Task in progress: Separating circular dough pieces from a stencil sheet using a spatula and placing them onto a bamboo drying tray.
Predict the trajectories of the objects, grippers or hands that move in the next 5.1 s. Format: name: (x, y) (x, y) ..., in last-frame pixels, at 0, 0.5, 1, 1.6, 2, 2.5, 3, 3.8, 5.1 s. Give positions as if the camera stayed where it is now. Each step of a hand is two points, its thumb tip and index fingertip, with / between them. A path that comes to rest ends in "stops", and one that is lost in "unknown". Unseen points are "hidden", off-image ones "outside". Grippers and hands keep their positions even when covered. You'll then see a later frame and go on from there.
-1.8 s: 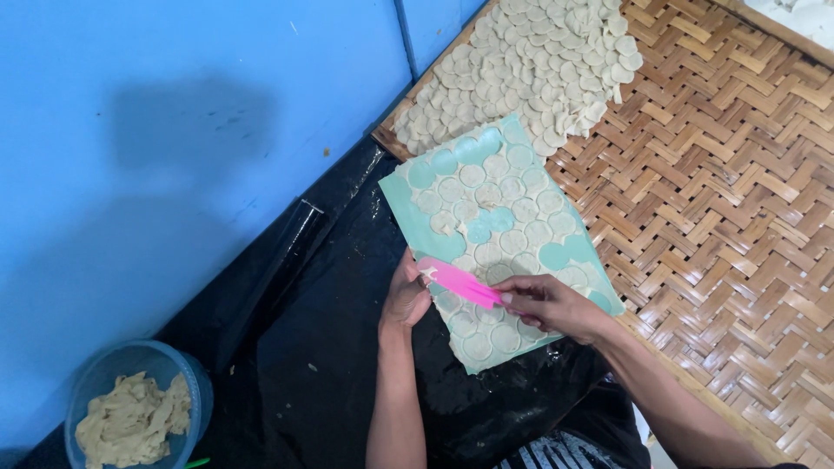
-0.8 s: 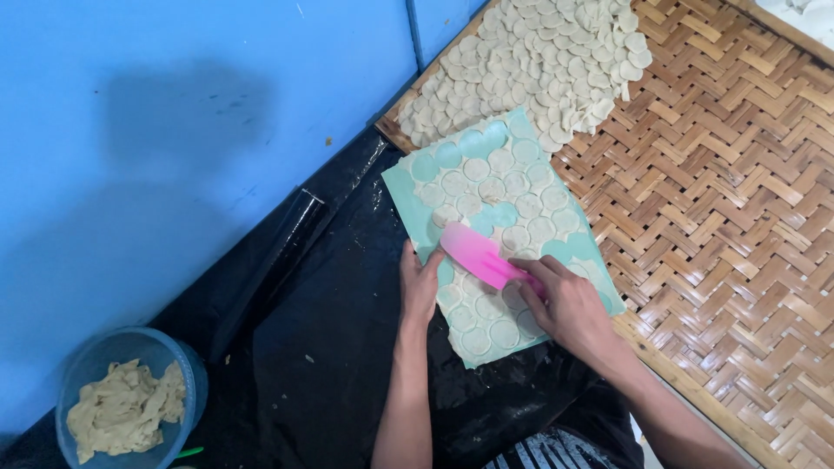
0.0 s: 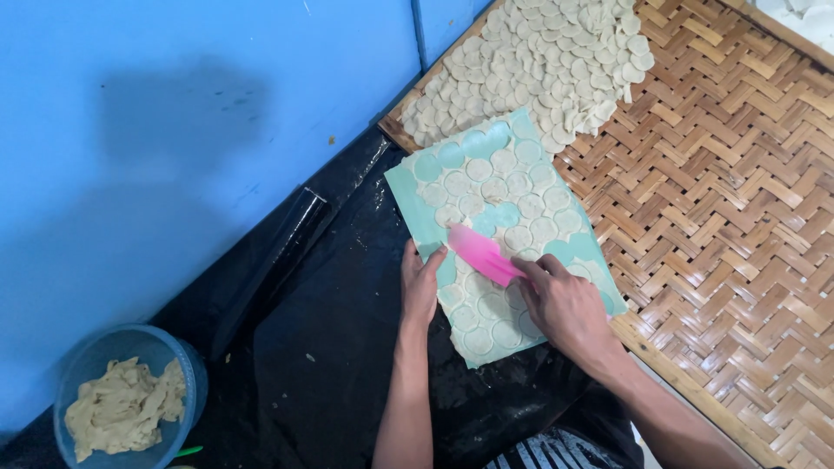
pink plastic spatula: (487, 258) (492, 257) (516, 203) (531, 189) (527, 189) (517, 180) (617, 109) (669, 43) (558, 180)
round dough piece: (503, 162) (503, 162) (503, 162) (503, 162) (508, 165) (479, 159) (595, 73) (640, 21) (654, 28)
left hand: (443, 248)/(436, 232) (419, 239)/(434, 227) (412, 247)/(429, 226) (414, 248)/(431, 226) (415, 247)/(432, 228) (416, 245)/(432, 224) (412, 245)/(428, 222) stops
right hand: (518, 282)/(516, 263) (526, 280)/(520, 262) (548, 231)/(545, 213) (561, 213)/(561, 198) (555, 207)/(553, 193) (552, 208)/(545, 198) (639, 146)/(636, 137) (690, 68)/(690, 53) (584, 206)/(584, 188)

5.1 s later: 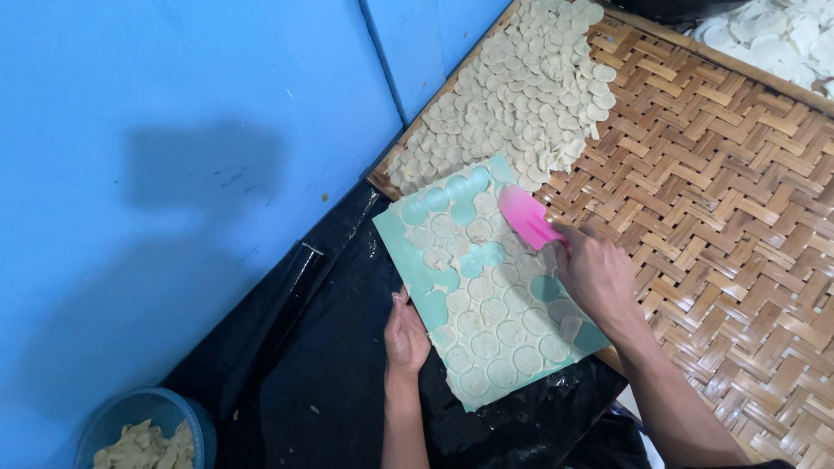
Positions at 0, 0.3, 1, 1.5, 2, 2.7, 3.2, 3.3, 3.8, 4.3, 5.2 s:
pink plastic spatula: (529, 219) (529, 215) (516, 215) (480, 295) (476, 309) (477, 308) (493, 302) (495, 303) (480, 298) (472, 302) (478, 278)
round dough piece: (485, 203) (485, 203) (485, 193) (427, 297) (423, 317) (423, 322) stops
left hand: (392, 292)/(420, 268) (394, 291)/(419, 268) (395, 291)/(422, 267) (410, 298)/(423, 273) (429, 303)/(427, 274) (433, 301)/(425, 271) (432, 303)/(427, 273) (432, 303)/(426, 274) (432, 303)/(426, 274) (431, 300)/(425, 274) (416, 301)/(422, 273)
right hand: (556, 242)/(555, 224) (558, 238)/(553, 219) (556, 240)/(547, 225) (519, 295)/(502, 286) (512, 307)/(499, 295) (508, 303)/(504, 291) (537, 303)/(522, 292) (535, 303)/(522, 293) (518, 303)/(510, 289) (515, 305)/(497, 293) (522, 291)/(505, 271)

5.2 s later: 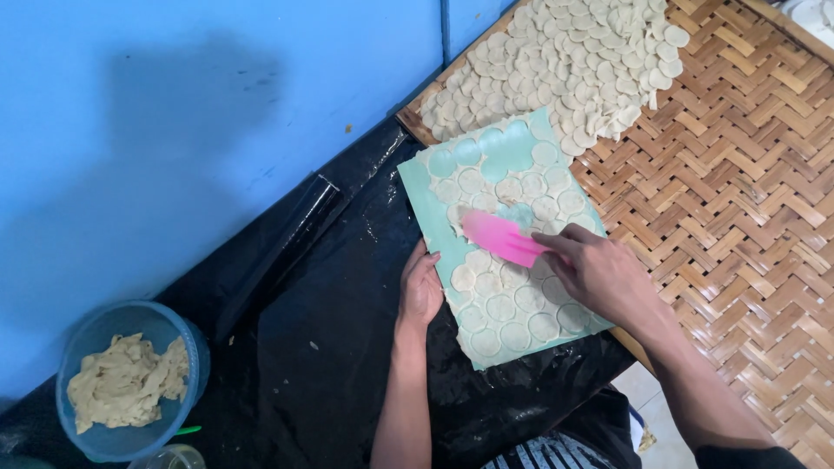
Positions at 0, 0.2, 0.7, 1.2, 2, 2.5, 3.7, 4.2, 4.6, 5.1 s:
pink plastic spatula: (506, 240) (509, 260) (510, 273) (496, 274) (506, 286) (489, 259) (411, 287) (410, 277) (411, 284) (442, 222)
left hand: (434, 254)/(443, 226) (431, 254)/(442, 226) (431, 254)/(441, 225) (421, 253)/(436, 223) (414, 252)/(433, 223) (409, 250)/(431, 224) (379, 247)/(437, 227) stops
right hand: (551, 260)/(535, 237) (555, 275)/(543, 256) (554, 282)/(540, 269) (535, 288)/(527, 272) (546, 298)/(539, 283) (516, 299)/(530, 273) (459, 299)/(455, 275) (453, 294)/(454, 272) (457, 296)/(457, 275) (464, 258)/(470, 248)

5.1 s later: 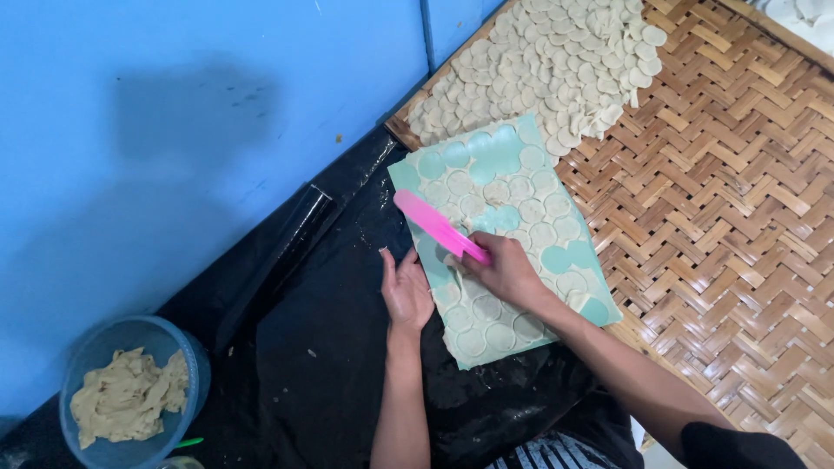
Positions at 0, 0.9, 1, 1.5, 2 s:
pink plastic spatula: (437, 227) (478, 191) (487, 180) (459, 218) (491, 182)
left hand: (380, 250)/(434, 233) (425, 258)/(436, 233) (426, 260)/(423, 229) (445, 265)/(439, 262) (435, 260)/(435, 257)
right hand: (459, 260)/(466, 251) (471, 239)/(470, 240) (475, 232)/(474, 234) (446, 252)/(446, 250) (472, 231)/(470, 233)

